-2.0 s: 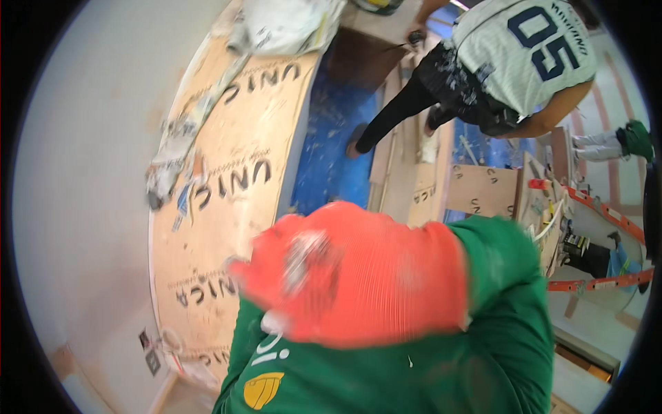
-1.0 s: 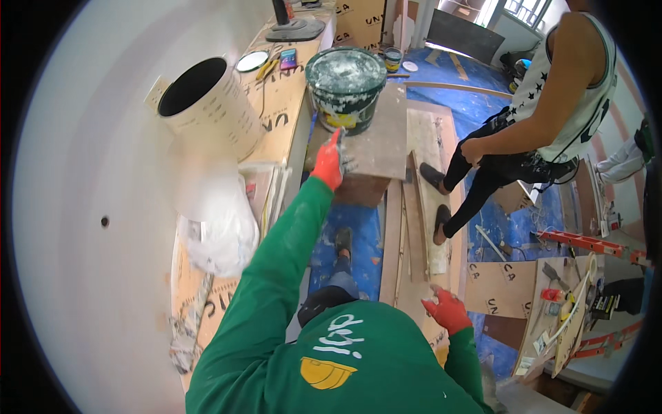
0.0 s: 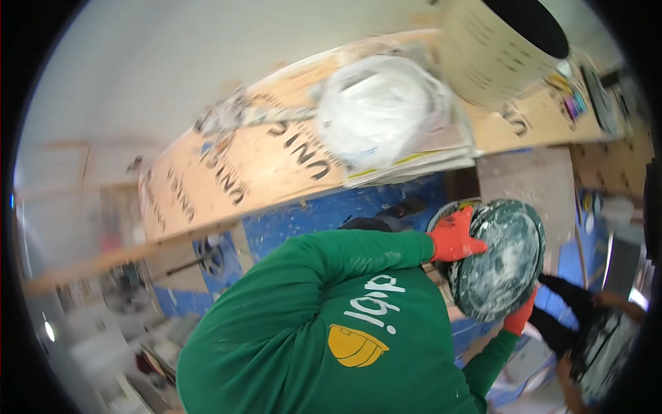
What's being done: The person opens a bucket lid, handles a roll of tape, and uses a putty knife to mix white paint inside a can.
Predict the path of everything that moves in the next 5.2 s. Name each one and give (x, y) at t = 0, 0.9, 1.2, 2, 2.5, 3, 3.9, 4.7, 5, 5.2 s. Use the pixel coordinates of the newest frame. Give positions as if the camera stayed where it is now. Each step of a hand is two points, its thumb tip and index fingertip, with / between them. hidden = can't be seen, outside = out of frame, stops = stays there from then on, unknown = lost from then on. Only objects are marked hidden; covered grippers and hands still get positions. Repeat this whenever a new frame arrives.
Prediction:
large dark green bucket: (471, 254) (189, 329) (175, 328) (294, 261) (283, 268) (288, 268) (275, 277) stops
paint-stained green bucket lid: (500, 259) (142, 367) (142, 377) (265, 288) (254, 296) (264, 295) (252, 305) (259, 303) stops
left hand: (481, 247)/(469, 215) (130, 367)/(113, 347) (162, 359)/(158, 348) (294, 300)/(301, 301) (261, 290)/(260, 292) (289, 304)/(293, 307) (271, 297)/(276, 302) (256, 288)/(254, 292) stops
right hand: (519, 292)/(529, 280) (129, 385)/(103, 354) (141, 345)/(134, 326) (265, 260)/(260, 248) (258, 262)/(262, 257) (255, 258)/(262, 255) (268, 300)/(268, 289) (260, 275)/(263, 267) (266, 286)/(265, 276) (278, 289)/(275, 279)

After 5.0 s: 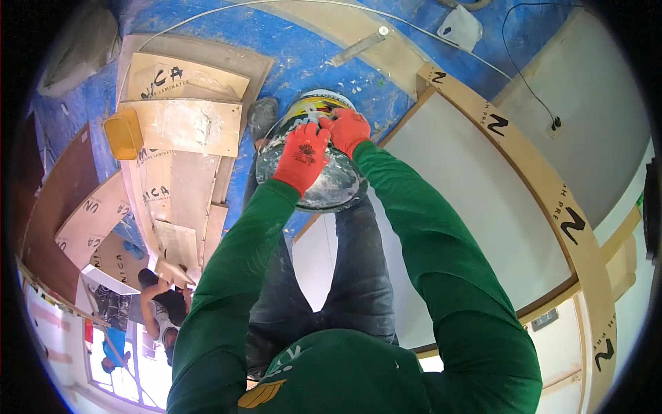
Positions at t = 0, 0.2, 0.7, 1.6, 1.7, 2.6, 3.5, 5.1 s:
large dark green bucket: (317, 129) (316, 131) (313, 132) (331, 131) (333, 131) (326, 139) (319, 147) (319, 147)
paint-stained green bucket lid: (312, 169) (310, 168) (309, 172) (330, 162) (327, 161) (317, 173) (319, 189) (213, 183)
left hand: (327, 160)/(325, 136) (331, 162)/(326, 137) (325, 169)/(319, 146) (337, 144)/(338, 115) (333, 146)/(335, 120) (354, 153)/(337, 144) (321, 101)/(311, 85) (209, 260)/(199, 248)
right hand: (317, 119)/(331, 111) (296, 125)/(309, 99) unknown

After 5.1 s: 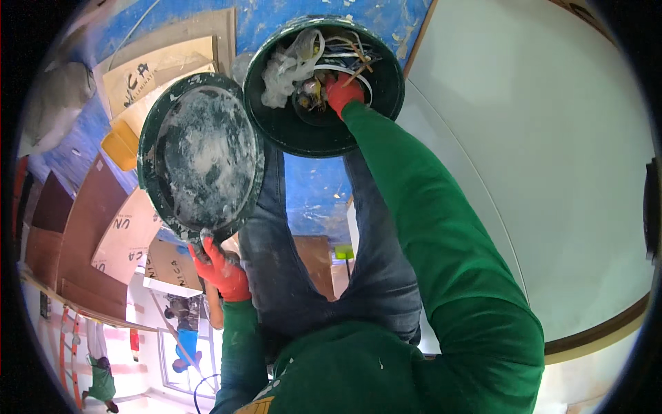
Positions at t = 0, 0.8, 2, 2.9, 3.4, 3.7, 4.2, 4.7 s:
large dark green bucket: (324, 88) (324, 88) (324, 88) (324, 88) (317, 56) (310, 59) outside outside
paint-stained green bucket lid: (202, 157) (193, 148) (204, 153) (222, 144) (313, 87) (311, 86) (355, 20) (355, 20)
roll of masking tape: hidden hidden hidden (371, 83) (390, 87) (385, 73) (517, 99) hidden
left hand: (216, 248)/(200, 236) (181, 246)/(161, 231) (188, 250)/(164, 233) (184, 231)/(170, 210) (241, 123)/(218, 116) (243, 118)/(235, 100) (251, 103)/(218, 64) unknown
right hand: (326, 79)/(339, 73) (323, 80)/(328, 81) (321, 67)/(324, 65) (368, 104)/(382, 90) (408, 114)/(414, 95) (414, 96)/(408, 82) (516, 142)/(522, 128) unknown

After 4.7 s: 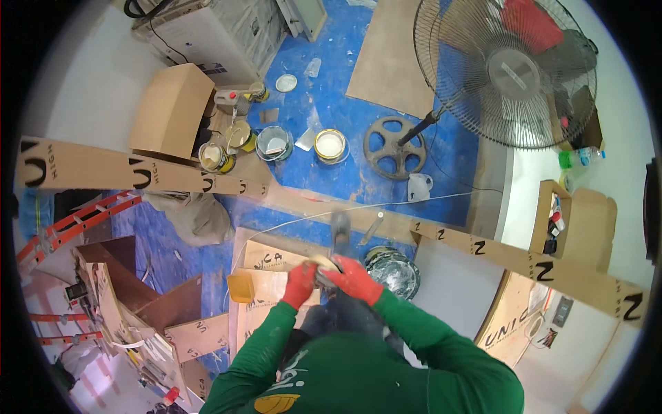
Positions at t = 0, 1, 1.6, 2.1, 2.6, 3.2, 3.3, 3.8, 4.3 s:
roll of masking tape: (326, 266) (227, 64) (291, 29) outside hidden hidden hidden hidden (299, 18)
left hand: (316, 269)/(315, 268) (235, 100)/(232, 96) (328, 119)/(334, 138) (407, 74)/(417, 83) outside outside outside (399, 7)/(398, 13) outside/(382, 4)
right hand: (325, 275)/(325, 263) (241, 62)/(231, 63) (283, 30)/(291, 33) outside outside outside outside outside (303, 21)/(299, 30)

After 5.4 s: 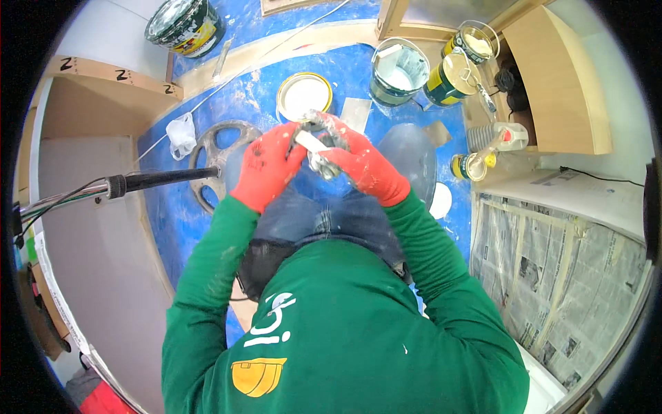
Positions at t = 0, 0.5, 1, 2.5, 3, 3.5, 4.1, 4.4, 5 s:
roll of masking tape: (313, 145) (324, 91) (314, 127) (263, 135) (271, 140) (296, 139) (309, 130) (319, 137) (344, 127)
left hand: (305, 139)/(296, 124) (328, 89)/(336, 89) (311, 120)/(313, 126) (258, 123)/(267, 121) (257, 134)/(272, 138) (286, 132)/(289, 121) (309, 115)/(312, 106) (320, 120)/(320, 101) (310, 121)/(310, 114)
right hand: (321, 146)/(315, 110) (328, 109)/(331, 93) (313, 138)/(308, 126) (252, 145)/(255, 132) (270, 165)/(263, 150) (304, 163)/(293, 145) (340, 151)/(327, 134) (334, 161)/(329, 145) (341, 139)/(346, 125)

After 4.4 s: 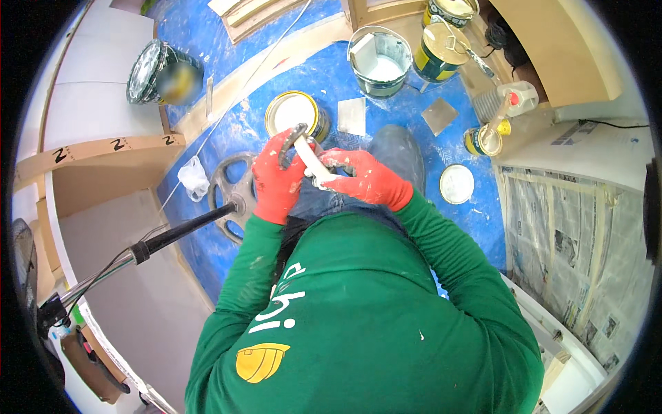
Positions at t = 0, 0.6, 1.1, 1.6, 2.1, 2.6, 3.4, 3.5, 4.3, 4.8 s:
roll of masking tape: (311, 160) (341, 137) (371, 125) (371, 125) (371, 125) (371, 125) (371, 125) (371, 125) (362, 130) (370, 125)
left hand: (302, 149)/(297, 129) (294, 150)/(295, 141) (313, 138)/(330, 136) (387, 138)/(399, 140) (394, 98)/(392, 120) (388, 109)/(391, 130) (375, 114)/(376, 120) (391, 147)/(381, 133) (370, 135)/(366, 132) (414, 108)/(399, 113)
right hand: (326, 188)/(318, 171) (336, 154)/(339, 137) (331, 137)/(334, 138) (446, 126)/(456, 132) (406, 121)/(402, 116) (439, 132)/(421, 126) (423, 147)/(425, 137) (418, 148)/(422, 135) (460, 114)/(452, 108) (429, 128)/(421, 136)

